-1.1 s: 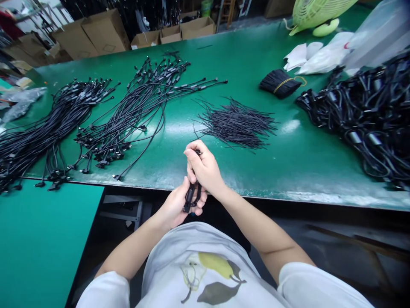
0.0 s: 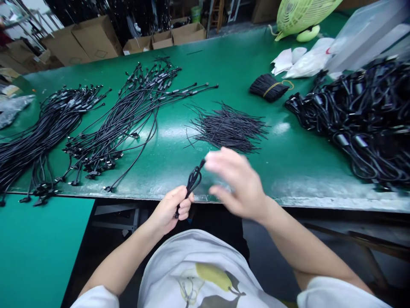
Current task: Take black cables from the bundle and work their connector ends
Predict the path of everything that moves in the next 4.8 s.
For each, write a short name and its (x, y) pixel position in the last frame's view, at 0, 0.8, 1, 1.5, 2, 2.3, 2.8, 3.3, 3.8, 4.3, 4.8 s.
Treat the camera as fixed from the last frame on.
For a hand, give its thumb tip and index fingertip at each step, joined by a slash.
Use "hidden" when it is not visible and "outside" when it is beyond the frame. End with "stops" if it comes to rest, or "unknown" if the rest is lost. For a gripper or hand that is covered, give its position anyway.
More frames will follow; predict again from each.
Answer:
black cable with connectors: (191, 185) (201, 203) (200, 195) (185, 159) (181, 166) (185, 175) (186, 187) (179, 167) (180, 180) (185, 181) (199, 183)
black twist tie: hidden hidden hidden (220, 119) (175, 168) hidden hidden hidden hidden (185, 184) (199, 185)
left hand: (190, 187)/(191, 201) (196, 202)/(193, 207) (191, 194)/(195, 199) (181, 163)/(181, 175) (179, 173)/(184, 168) (180, 185)/(188, 182) (185, 192)/(184, 197) (178, 179)/(184, 166) (166, 177)/(185, 192) (183, 196)/(184, 181) (199, 177)/(200, 172)
right hand: (203, 187)/(193, 170) (201, 205)/(207, 205) (200, 200)/(207, 207) (223, 120)/(218, 122) (184, 180)/(182, 181) (185, 191)/(179, 186) (189, 198)/(190, 194) (183, 178)/(183, 183) (184, 183)/(190, 191) (187, 185)/(190, 193) (202, 193)/(201, 184)

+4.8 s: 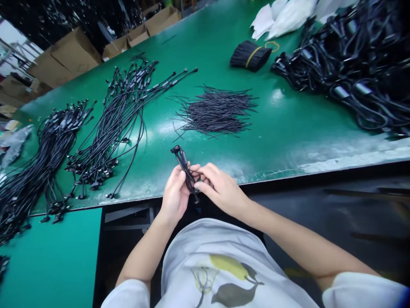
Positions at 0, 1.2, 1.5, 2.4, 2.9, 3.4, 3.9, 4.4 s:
black cable with connectors: (188, 175) (180, 167) (184, 163) (178, 167) (187, 163) (180, 156) outside hidden
left hand: (185, 170)/(188, 164) (168, 149)/(175, 149) (177, 150)/(188, 150) (177, 164)/(188, 166) (187, 170)/(188, 156) (189, 149)/(182, 139) (168, 176)/(171, 169) (109, 163)/(107, 157)
right hand: (192, 184)/(192, 176) (177, 191)/(189, 179) (183, 177)/(197, 178) (191, 175)/(188, 162) (189, 163)/(194, 156) (186, 177)/(186, 153) outside (202, 123)/(201, 126)

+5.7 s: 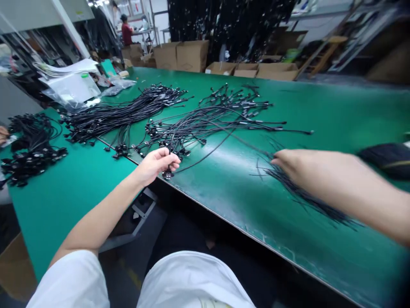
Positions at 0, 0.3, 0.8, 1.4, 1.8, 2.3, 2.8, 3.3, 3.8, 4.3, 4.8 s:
black cable with connectors: (221, 129) (236, 185) (237, 167) (271, 211) (258, 202) (282, 222) (287, 239) (292, 233) (281, 264) (277, 262) (249, 209)
left hand: (176, 157)/(169, 161) (236, 203)/(239, 207) (199, 165)/(207, 163) (258, 210)/(254, 221) (242, 194)/(241, 209) (280, 232)/(281, 230) (287, 228)/(290, 245) (243, 235)/(244, 221) (230, 240)/(234, 245) (273, 279)/(270, 294) (234, 211)/(245, 211)
right hand: (272, 163)/(283, 172) (249, 203)/(258, 207) (327, 204)/(309, 196) (280, 211)/(276, 200) (282, 195)/(274, 207) (305, 202)/(299, 207) (321, 190)/(297, 190) outside (351, 305)/(327, 293) (297, 259)/(293, 261) (317, 275)/(303, 253)

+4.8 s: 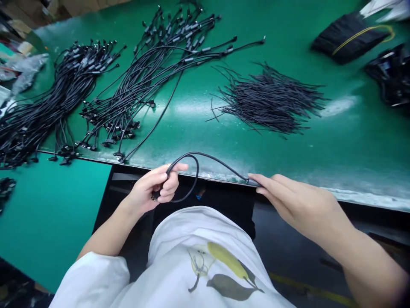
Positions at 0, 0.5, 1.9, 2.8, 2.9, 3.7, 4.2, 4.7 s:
black cable with connectors: (194, 161) (182, 153) (218, 203) (212, 199) (213, 198) (212, 142) (209, 149) (204, 155)
left hand: (170, 174)/(185, 167) (150, 169)/(162, 148) unknown
right hand: (260, 191)/(250, 177) (269, 181)/(256, 172) (235, 156)/(213, 161) (214, 208)/(220, 206) (214, 205)/(219, 202) (285, 88)/(281, 92) (278, 91)/(277, 95) (292, 89)/(289, 91)

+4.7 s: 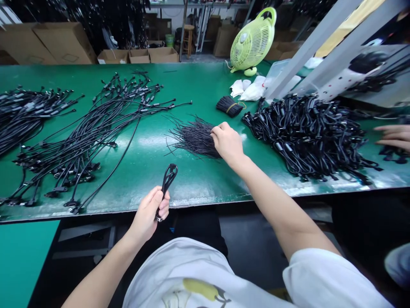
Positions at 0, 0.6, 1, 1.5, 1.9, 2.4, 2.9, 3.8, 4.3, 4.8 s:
black cable with connectors: (165, 187) (178, 188) (177, 197) (176, 194) (166, 189) (170, 203) (167, 191) (194, 172) hidden hidden
black twist tie: (211, 134) (170, 187) (168, 189) (165, 190) (163, 192) (164, 196) (168, 194) hidden hidden hidden
left hand: (165, 190)/(168, 199) (179, 187)/(183, 180) (178, 195)/(184, 189) (178, 206)/(174, 182) (148, 192)/(166, 186) (142, 185)/(165, 195) (169, 204)/(165, 186) (192, 178)/(199, 179) (163, 189)/(166, 182) (61, 140)/(50, 136)
right hand: (212, 134)/(211, 135) (185, 187)/(184, 190) (179, 208)/(174, 202) (177, 198)/(182, 200) (166, 187)/(169, 195) (171, 204)/(170, 207) (172, 190)/(175, 195) (195, 190)/(195, 171) unknown

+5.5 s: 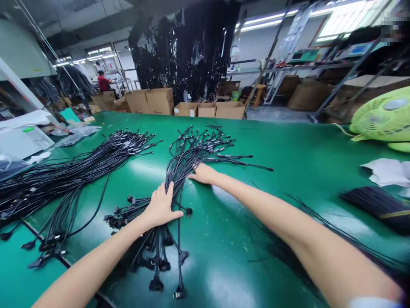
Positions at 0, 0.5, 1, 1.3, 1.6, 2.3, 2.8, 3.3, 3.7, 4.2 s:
black cable with connectors: hidden (202, 173) (218, 147) (231, 151) (220, 181) (176, 237) outside outside outside outside
bundle of black cables: (176, 178) (209, 184) (206, 179) (199, 194) stops
left hand: (179, 213)/(172, 184) (211, 208)/(214, 186) (200, 198)/(209, 182) (192, 210)/(192, 186) (180, 219)/(177, 217) outside outside outside outside outside
right hand: (189, 175)/(191, 167) (187, 156)/(190, 153) (246, 85)/(245, 88) (295, 77)/(291, 77) (252, 120)/(247, 124) (260, 163)/(267, 170) outside outside outside outside

